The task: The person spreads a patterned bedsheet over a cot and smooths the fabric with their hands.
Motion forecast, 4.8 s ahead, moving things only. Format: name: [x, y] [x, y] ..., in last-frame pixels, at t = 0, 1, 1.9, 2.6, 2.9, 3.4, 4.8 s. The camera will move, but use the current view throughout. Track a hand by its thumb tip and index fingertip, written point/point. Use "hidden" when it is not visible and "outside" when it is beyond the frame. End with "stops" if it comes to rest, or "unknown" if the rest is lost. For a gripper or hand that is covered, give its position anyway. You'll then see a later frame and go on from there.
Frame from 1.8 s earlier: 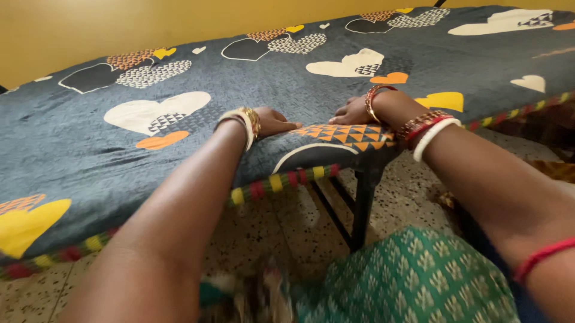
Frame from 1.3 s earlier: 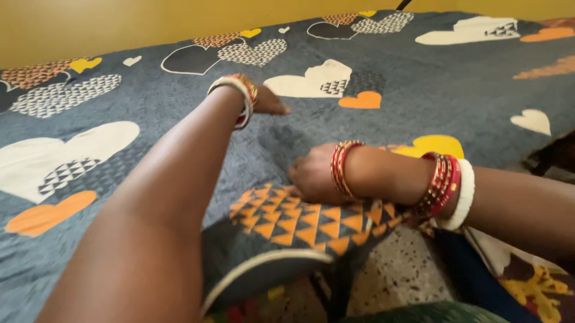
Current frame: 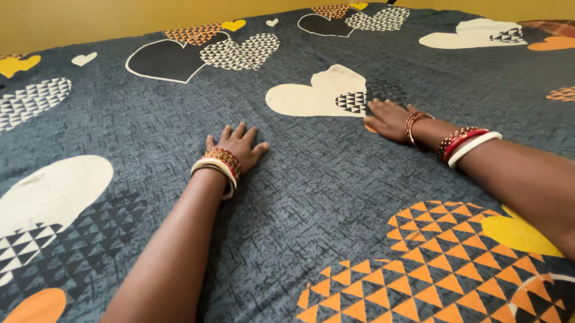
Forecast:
dark blue heart-patterned bedsheet: [287, 153] [271, 160] [250, 167] [277, 154] [279, 148] [259, 150] [248, 147]
left hand: [267, 145]/[255, 128] [228, 189]/[223, 164] [248, 169]/[232, 152] [287, 168]/[287, 151] [302, 181]/[299, 157] [307, 186]/[288, 161] [243, 175]/[232, 149]
right hand: [366, 122]/[370, 105] [322, 141]/[321, 118] [258, 185]/[243, 160] [302, 256]/[263, 237] [307, 243]/[279, 252] [325, 143]/[319, 126] [268, 139]/[261, 128]

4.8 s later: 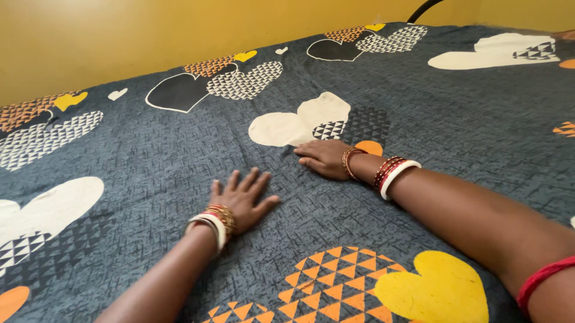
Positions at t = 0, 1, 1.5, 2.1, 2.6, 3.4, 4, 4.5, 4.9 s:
dark blue heart-patterned bedsheet: [283, 170] [274, 167] [271, 163] [274, 163] [278, 163] [289, 166] [288, 166] [288, 164] [284, 166]
left hand: [278, 199]/[268, 172] [225, 175]/[216, 166] [228, 178]/[217, 166] [289, 189]/[275, 167] [290, 192]/[275, 170] [287, 170]/[284, 161] [281, 173]/[281, 163] [377, 231]/[382, 199] [355, 204]/[353, 177]
right hand: [302, 163]/[296, 151] [282, 157]/[284, 144] [264, 158]/[274, 140] [297, 132]/[309, 118] [337, 128]/[349, 121] [297, 245]/[273, 230] [317, 173]/[308, 156] [334, 157]/[327, 141] [331, 155]/[326, 142]

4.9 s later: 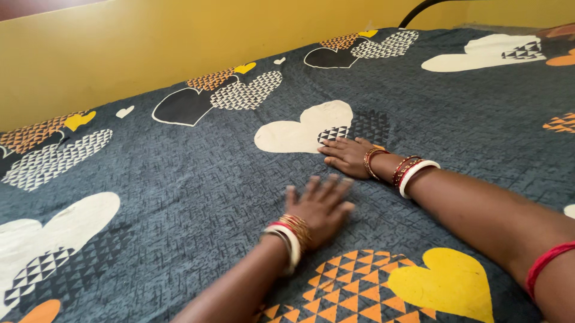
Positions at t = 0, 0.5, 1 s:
left hand: [352, 209]/[348, 183] [242, 188]/[232, 174] [241, 191]/[231, 177]
right hand: [327, 162]/[321, 149] [294, 211]/[281, 192] [283, 218]/[272, 196]

